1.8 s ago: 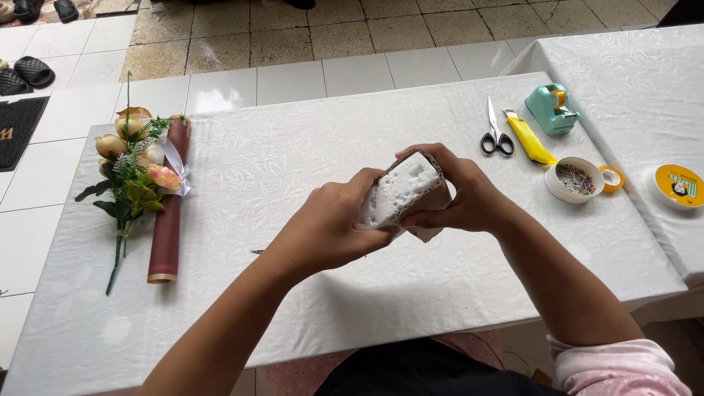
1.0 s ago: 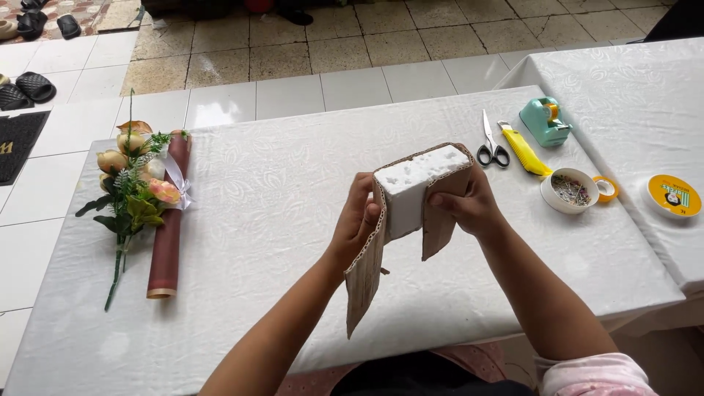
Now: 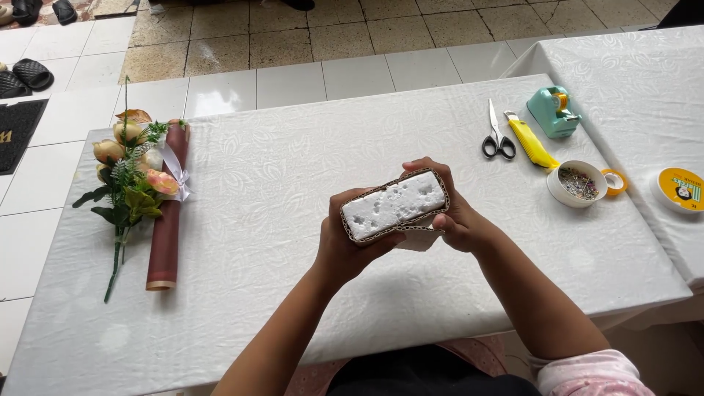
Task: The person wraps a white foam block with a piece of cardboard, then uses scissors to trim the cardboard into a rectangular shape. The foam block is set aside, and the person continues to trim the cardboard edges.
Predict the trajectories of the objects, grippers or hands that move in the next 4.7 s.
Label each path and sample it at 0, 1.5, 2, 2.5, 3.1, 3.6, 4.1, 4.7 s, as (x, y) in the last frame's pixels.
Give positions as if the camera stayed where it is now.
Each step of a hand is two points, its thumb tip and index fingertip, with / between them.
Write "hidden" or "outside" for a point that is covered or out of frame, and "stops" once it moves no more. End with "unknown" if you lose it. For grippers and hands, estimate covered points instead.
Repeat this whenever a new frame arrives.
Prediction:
white foam block: (394, 206) (341, 191) (324, 178) (307, 195) (288, 214) (291, 220) (335, 228) (331, 243)
brown cardboard piece: (409, 231) (373, 202) (357, 213) (343, 216) (340, 221) (344, 224) (327, 208) (336, 235)
left hand: (404, 236)/(366, 193) (365, 218)/(320, 199) (346, 190)/(313, 185) (323, 198)/(295, 205) (316, 226)/(282, 231) (320, 230)/(285, 237) (322, 219)/(298, 210) (352, 284)/(329, 225)
right hand: (436, 224)/(404, 167) (376, 251)/(365, 213) (393, 220)/(381, 191) (377, 241)/(371, 243) (364, 259)/(367, 226) (378, 239)/(372, 231) (392, 233)/(389, 236) (421, 213)/(412, 229)

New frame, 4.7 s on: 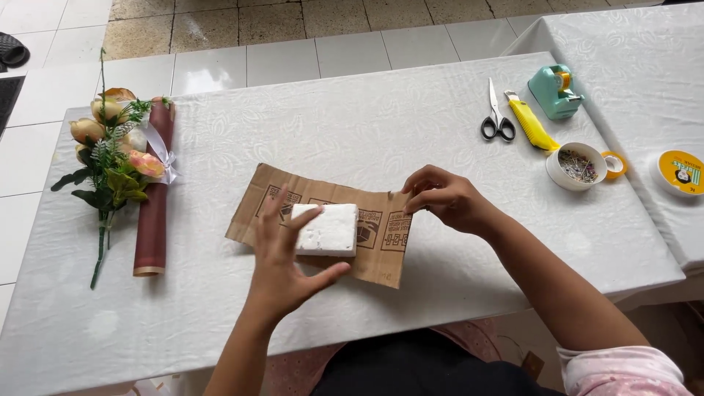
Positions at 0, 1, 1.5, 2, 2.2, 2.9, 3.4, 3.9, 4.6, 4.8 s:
white foam block: (326, 229) (217, 238) stops
brown cardboard piece: (330, 220) (411, 178) (396, 192) (406, 198) (398, 189) (377, 171) (386, 165) (366, 170) (344, 195) (340, 194)
left hand: (347, 270)/(323, 210) (435, 205)/(443, 159) (478, 159)/(452, 152) (492, 180)/(475, 171) (480, 174)/(475, 169) (462, 166)/(460, 159) (445, 131)/(442, 124) (448, 113)/(426, 122) (406, 151)/(394, 144) (405, 145)/(394, 139)
right hand: (418, 198)/(409, 214) (491, 213)/(489, 213) (484, 203)/(477, 199) (499, 157)/(498, 170) (494, 159)/(492, 166) (465, 180)/(469, 195) (452, 184)/(450, 199) (450, 194)/(451, 168) (495, 128)/(509, 120) (491, 134)/(506, 120)

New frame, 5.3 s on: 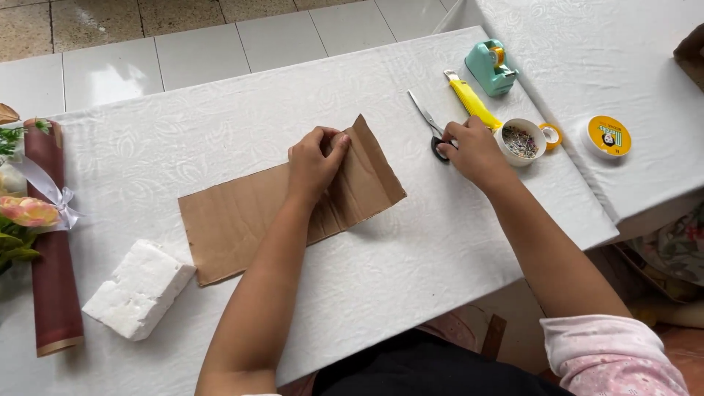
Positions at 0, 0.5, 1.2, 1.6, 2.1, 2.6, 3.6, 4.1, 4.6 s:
brown cardboard piece: (288, 205) (309, 205) (335, 211) (336, 214) (334, 214) (334, 213) (338, 215) stops
black-handled scissors: (433, 129) (451, 165) (467, 237) (453, 230) (450, 226) (448, 223) stops
left hand: (349, 135)/(338, 136) (363, 145)/(350, 142) (371, 133)/(360, 137) (369, 137)/(358, 142) (367, 138)/(355, 142) (366, 138)/(355, 142) (371, 139)/(364, 142) (377, 140)/(370, 144) (377, 140)/(369, 144)
right hand: (445, 148)/(447, 136) (463, 191)/(462, 161) (455, 256)/(454, 238) (446, 253)/(441, 242) (443, 250)/(438, 239) (442, 248)/(438, 239) (445, 252)/(442, 244) (440, 245)/(441, 241) (441, 245)/(445, 243)

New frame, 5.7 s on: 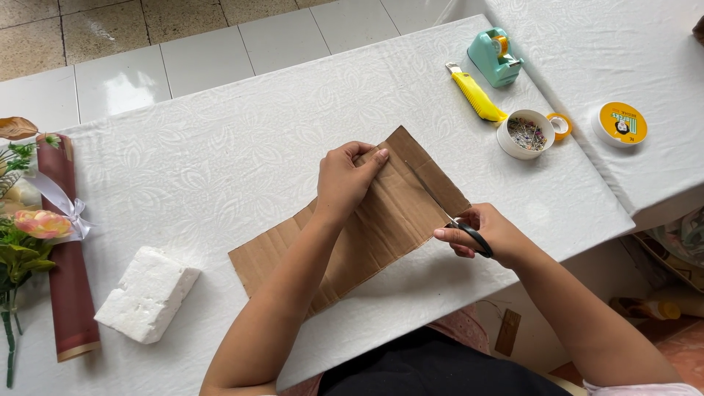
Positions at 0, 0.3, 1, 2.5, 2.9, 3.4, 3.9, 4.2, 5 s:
brown cardboard piece: (351, 229) (352, 229) (354, 231) (361, 240) stops
black-handled scissors: (451, 219) (452, 221) (455, 226) (465, 237) (467, 235) (466, 233) (466, 228) stops
left hand: (385, 150)/(380, 152) (387, 150)/(381, 152) (390, 154)/(384, 155) (408, 175)/(399, 168) (408, 179)/(399, 172) (410, 180)/(400, 173) (405, 175)/(399, 174) (403, 174)/(399, 174) (400, 167)/(395, 167)
right hand: (437, 235)/(443, 236) (438, 243)/(443, 238) (438, 239)/(439, 229) (436, 243)/(452, 242) (446, 244)/(460, 239) (445, 243)/(462, 240) (443, 236)/(459, 235) (444, 240)/(461, 237) (446, 241)/(444, 228)

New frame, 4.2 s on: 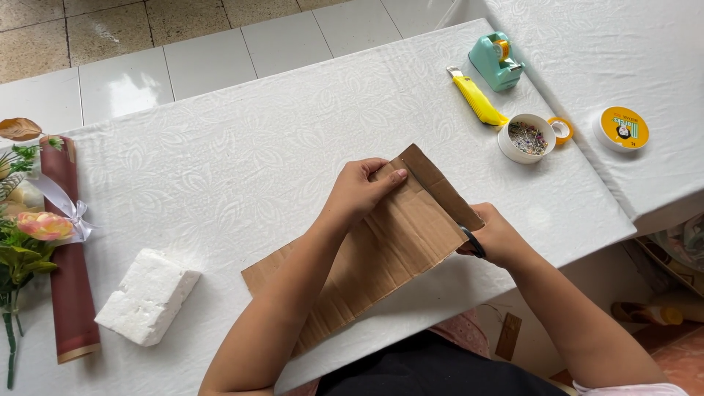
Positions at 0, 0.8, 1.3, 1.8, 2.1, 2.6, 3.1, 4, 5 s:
brown cardboard piece: (363, 247) (361, 244) (369, 251) (368, 257) (362, 252) (364, 259) (376, 265) (379, 276) (379, 276)
black-handled scissors: (464, 231) (466, 229) (471, 255) (453, 214) (471, 240) (489, 231) (466, 211) (448, 209) (445, 212)
left hand: (404, 178)/(399, 177) (400, 170)/(396, 171) (408, 176)/(405, 180) (414, 182)/(411, 180) (402, 171)/(400, 169) (407, 177)/(407, 176) (400, 170)/(405, 180) (410, 181)/(420, 197) (409, 184)/(421, 199)
right hand: (445, 244)/(461, 241) (447, 244)/(445, 232) (440, 241)/(435, 218) (447, 238)/(446, 234) (460, 254)/(463, 256) (488, 260)/(491, 261) (463, 234)/(454, 224) (434, 227)/(438, 230) (433, 229)/(441, 237)

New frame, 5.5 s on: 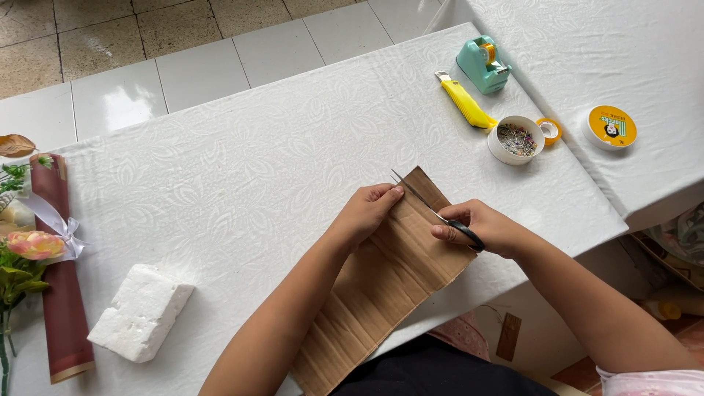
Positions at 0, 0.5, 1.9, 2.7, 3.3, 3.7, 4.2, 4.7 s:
black-handled scissors: (440, 216) (439, 216) (437, 216) (435, 215) (433, 214) (433, 214) (473, 174) (461, 171)
left hand: (401, 189)/(413, 199) (402, 190)/(414, 199) (404, 193)/(415, 204) (407, 195)/(417, 207) (409, 195)/(418, 208) (407, 196)/(417, 210) (399, 191)/(402, 193) (360, 258)/(354, 238)
right hand: (430, 231)/(438, 239) (428, 232)/(437, 242) (425, 229)/(436, 240) (421, 227)/(435, 240) (419, 226)/(431, 236) (421, 226)/(432, 236) (460, 204)/(474, 177) (473, 192)/(478, 165)

